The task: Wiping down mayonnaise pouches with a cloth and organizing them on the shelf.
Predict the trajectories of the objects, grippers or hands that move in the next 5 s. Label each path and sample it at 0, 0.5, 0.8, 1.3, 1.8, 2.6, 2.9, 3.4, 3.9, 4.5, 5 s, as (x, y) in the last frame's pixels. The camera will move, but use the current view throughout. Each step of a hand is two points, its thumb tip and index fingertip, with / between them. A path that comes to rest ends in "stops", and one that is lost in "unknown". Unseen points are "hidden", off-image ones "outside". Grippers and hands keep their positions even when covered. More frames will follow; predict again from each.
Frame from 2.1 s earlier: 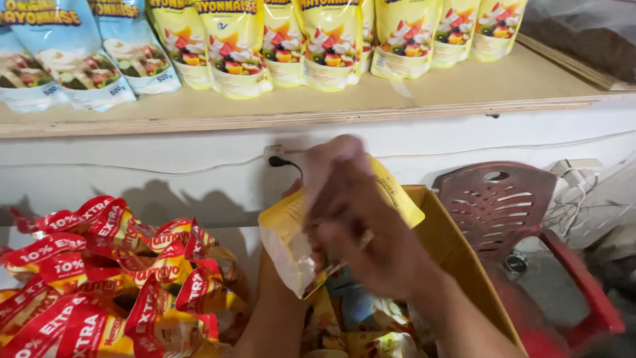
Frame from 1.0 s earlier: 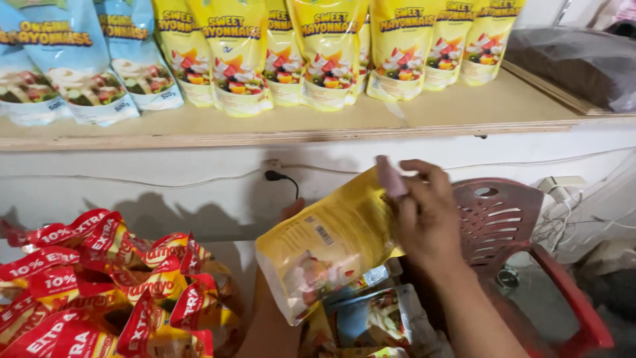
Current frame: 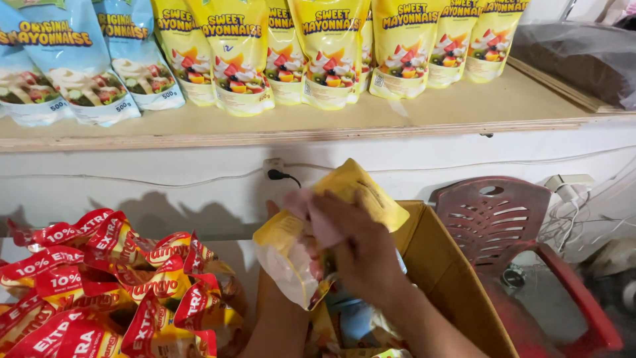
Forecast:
pink cleaning cloth: (316, 217) (322, 213) (310, 216) (344, 225) (302, 289) (385, 178) (315, 239) (303, 257) (303, 257) (421, 225) (423, 260)
yellow sweet mayonnaise pouch: (323, 231) (310, 229) (295, 229) (295, 228) (290, 230) (325, 234) (294, 238) (282, 226) (279, 231) (338, 185) (367, 170)
left hand: (234, 273)/(261, 264) (250, 222)/(294, 216) (245, 224)/(297, 223) (246, 226)/(301, 203) (265, 215)/(312, 199) (279, 218)/(326, 210) (297, 225)/(339, 209) (283, 223)/(298, 200) (286, 227)/(278, 207) (326, 176)/(281, 155) (328, 174)/(332, 158)
right hand: (338, 227)/(321, 194) (313, 268)/(295, 234) (301, 260)/(286, 234) (361, 198)/(357, 184) (313, 281)/(304, 265) (358, 204)/(351, 179) (328, 254)/(312, 228) (298, 299)/(286, 271) (298, 298)/(292, 284) (465, 192)/(430, 182) (438, 184)/(392, 185)

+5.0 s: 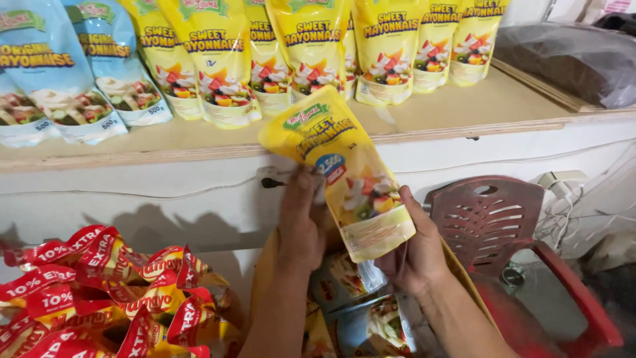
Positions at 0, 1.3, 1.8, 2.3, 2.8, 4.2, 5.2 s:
pink cleaning cloth: (399, 259) (390, 222) (382, 199) (396, 190) hidden (441, 228) (333, 279)
yellow sweet mayonnaise pouch: (343, 174) (374, 251) (357, 233) (356, 248) (301, 210) (383, 238) (395, 221)
left hand: (304, 179)/(309, 163) (369, 224)/(380, 230) (332, 204)/(367, 205) (336, 205)/(363, 223) (259, 189)/(288, 175) (359, 191)/(374, 201) (315, 284)/(314, 281)
right hand: (411, 184)/(368, 187) (406, 196)/(403, 175) (383, 192)/(392, 165) (419, 175)/(427, 155) (328, 283)/(329, 242) (438, 196)/(428, 202) (353, 256)/(334, 246)

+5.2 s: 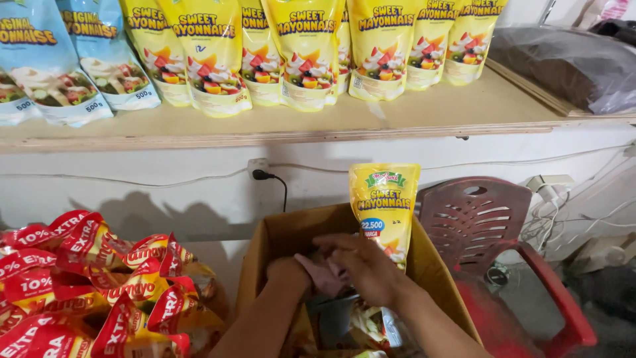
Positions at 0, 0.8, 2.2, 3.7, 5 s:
pink cleaning cloth: (323, 274) hidden (373, 313) (334, 228) (322, 217)
yellow sweet mayonnaise pouch: hidden hidden (326, 224) (329, 266) (334, 279)
left hand: (305, 279)/(305, 275) (303, 282)/(296, 274) (310, 130)/(311, 116) (313, 227)/(334, 227) (319, 222)/(332, 211)
right hand: (344, 252)/(326, 241) (307, 311)/(307, 304) (356, 299)/(336, 257) (345, 234)/(333, 211) (348, 214)/(350, 199)

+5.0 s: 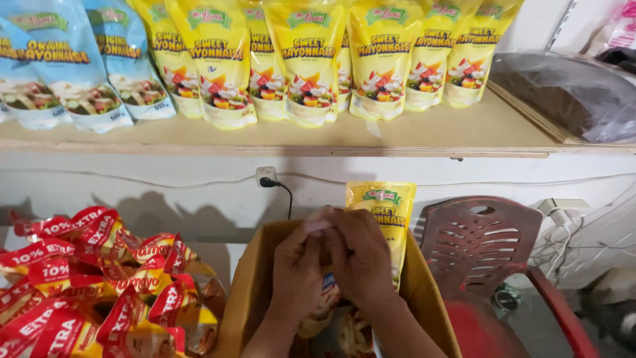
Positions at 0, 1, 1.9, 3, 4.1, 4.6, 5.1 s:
pink cleaning cloth: (318, 226) (340, 224) (356, 247) (342, 260) (321, 210) (323, 254) (342, 308)
yellow sweet mayonnaise pouch: (326, 283) (311, 263) (325, 265) (309, 234) (312, 229) (309, 238) (306, 248)
left hand: (316, 230)/(329, 221) (290, 223)/(302, 214) (310, 226)/(324, 217) (260, 184)/(277, 170) (268, 233)/(320, 217) unknown
right hand: (342, 224)/(344, 210) (346, 222)/(346, 211) (378, 209)/(372, 210) (318, 271)/(318, 233) (286, 298)/(268, 241) (325, 273)/(307, 210) (357, 297)/(343, 243)

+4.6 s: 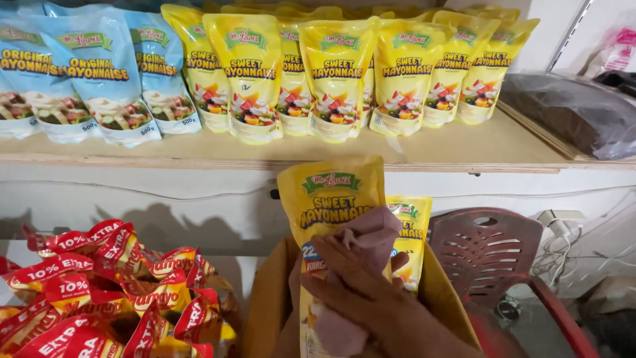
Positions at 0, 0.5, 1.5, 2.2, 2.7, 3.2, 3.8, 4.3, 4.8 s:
pink cleaning cloth: (360, 264) (371, 316) (327, 266) (290, 354) (403, 244) (402, 282) (391, 266) (383, 254) (311, 238)
yellow sweet mayonnaise pouch: (336, 250) (333, 259) (341, 268) (327, 261) (347, 263) (360, 259) (341, 271) (305, 264) (309, 276)
right hand: (362, 281)/(344, 222) (384, 305)/(369, 254) (316, 294)/(302, 263) (351, 339)/(335, 292) (384, 271)/(383, 253) (400, 260)/(367, 252) (400, 257)/(370, 261) (377, 262)/(360, 264) (320, 274)/(312, 248)

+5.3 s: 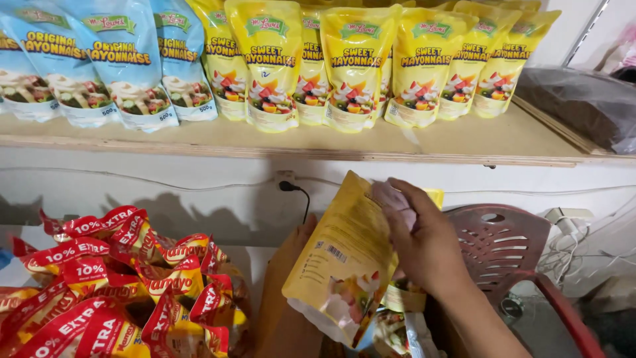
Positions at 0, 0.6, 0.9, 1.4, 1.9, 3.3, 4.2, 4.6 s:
pink cleaning cloth: (394, 204) (315, 260) (329, 246) (387, 192) (350, 287) (369, 246) (380, 276) (360, 279)
yellow sweet mayonnaise pouch: (344, 257) (362, 260) (358, 264) (352, 264) (351, 257) (333, 248) (330, 244) (320, 251)
left hand: (295, 253)/(328, 259) (300, 279)/(335, 290) (302, 236)/(336, 248) (301, 297)/(337, 312) (275, 313)/(301, 322) (304, 227)/(337, 226) (302, 234)/(325, 239) (290, 238)/(321, 233)
right hand: (378, 229)/(374, 203) (334, 262)/(319, 262) (348, 248)/(332, 243) (401, 214)/(401, 200) (365, 282)/(366, 276) (363, 271)/(338, 252) (325, 277)/(327, 264) (334, 296)/(326, 272)

